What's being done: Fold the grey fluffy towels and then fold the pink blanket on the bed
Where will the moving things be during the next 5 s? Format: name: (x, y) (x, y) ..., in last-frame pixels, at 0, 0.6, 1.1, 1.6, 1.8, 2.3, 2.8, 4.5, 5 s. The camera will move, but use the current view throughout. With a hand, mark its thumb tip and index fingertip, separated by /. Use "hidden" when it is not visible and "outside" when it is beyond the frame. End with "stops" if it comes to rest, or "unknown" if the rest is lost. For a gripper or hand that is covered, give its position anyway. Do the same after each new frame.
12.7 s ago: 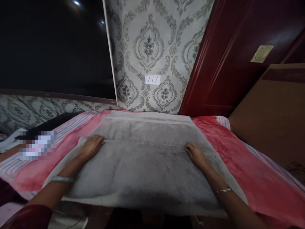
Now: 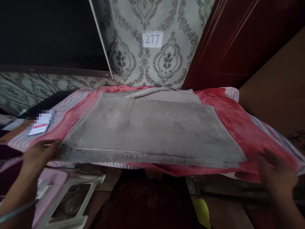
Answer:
left hand: (62, 138)/(58, 139) (143, 124)/(143, 115) (131, 120)/(127, 112) (97, 109)/(94, 104) (110, 99)/(111, 97) (118, 101)/(115, 101) (123, 88)/(122, 81) unknown
right hand: (251, 154)/(254, 147) (162, 127)/(161, 118) (166, 128)/(163, 120) (192, 111)/(192, 108) (184, 108)/(184, 105) (184, 110)/(185, 106) (184, 110)/(185, 106) (204, 111)/(206, 108) (223, 133)/(223, 126)

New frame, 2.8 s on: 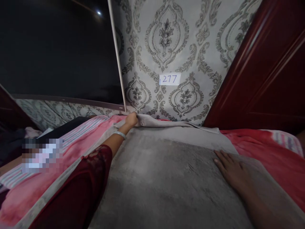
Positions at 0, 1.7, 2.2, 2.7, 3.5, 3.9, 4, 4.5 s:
right hand: (215, 160)/(214, 151) (254, 171)/(254, 163) outside outside outside/(243, 217) outside/(185, 203) outside/(187, 209) (149, 216)/(145, 192)

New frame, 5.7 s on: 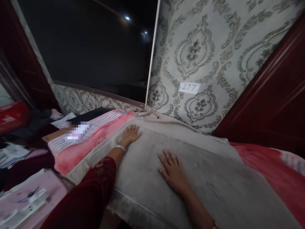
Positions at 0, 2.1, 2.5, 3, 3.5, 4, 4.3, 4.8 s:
grey fluffy towel with woven band: (179, 175) (179, 175) (179, 175) (179, 175) (179, 175) (179, 175) (179, 175) (167, 176)
left hand: (143, 133)/(140, 128) (150, 141)/(147, 134) (135, 181)/(142, 162) (167, 206)/(173, 190) (185, 222)/(190, 199) outside (142, 180)/(142, 164) (99, 180)/(106, 173)
right hand: (160, 168)/(158, 155) outside/(286, 220) outside outside/(231, 214) (219, 225)/(210, 199) outside/(194, 208) (167, 201)/(164, 182) (167, 216)/(162, 192)

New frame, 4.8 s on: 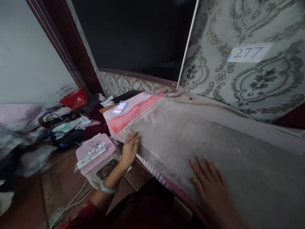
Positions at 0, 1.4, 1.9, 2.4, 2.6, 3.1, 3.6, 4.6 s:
grey fluffy towel with woven band: (200, 145) (238, 174) (240, 167) (238, 168) (241, 166) (239, 169) (242, 170) (247, 175)
left hand: (137, 140)/(142, 137) (149, 113)/(150, 110) (207, 175)/(224, 172) (208, 174)/(225, 170) (216, 175)/(235, 171) (222, 184)/(235, 182) (230, 193)/(242, 190) (227, 198)/(234, 189)
right hand: (193, 178)/(190, 161) (195, 172)/(192, 156) (275, 175)/(252, 161) (226, 138)/(231, 131) (234, 140)/(235, 127) (235, 142)/(238, 131) (242, 145)/(245, 136) (245, 148)/(248, 139)

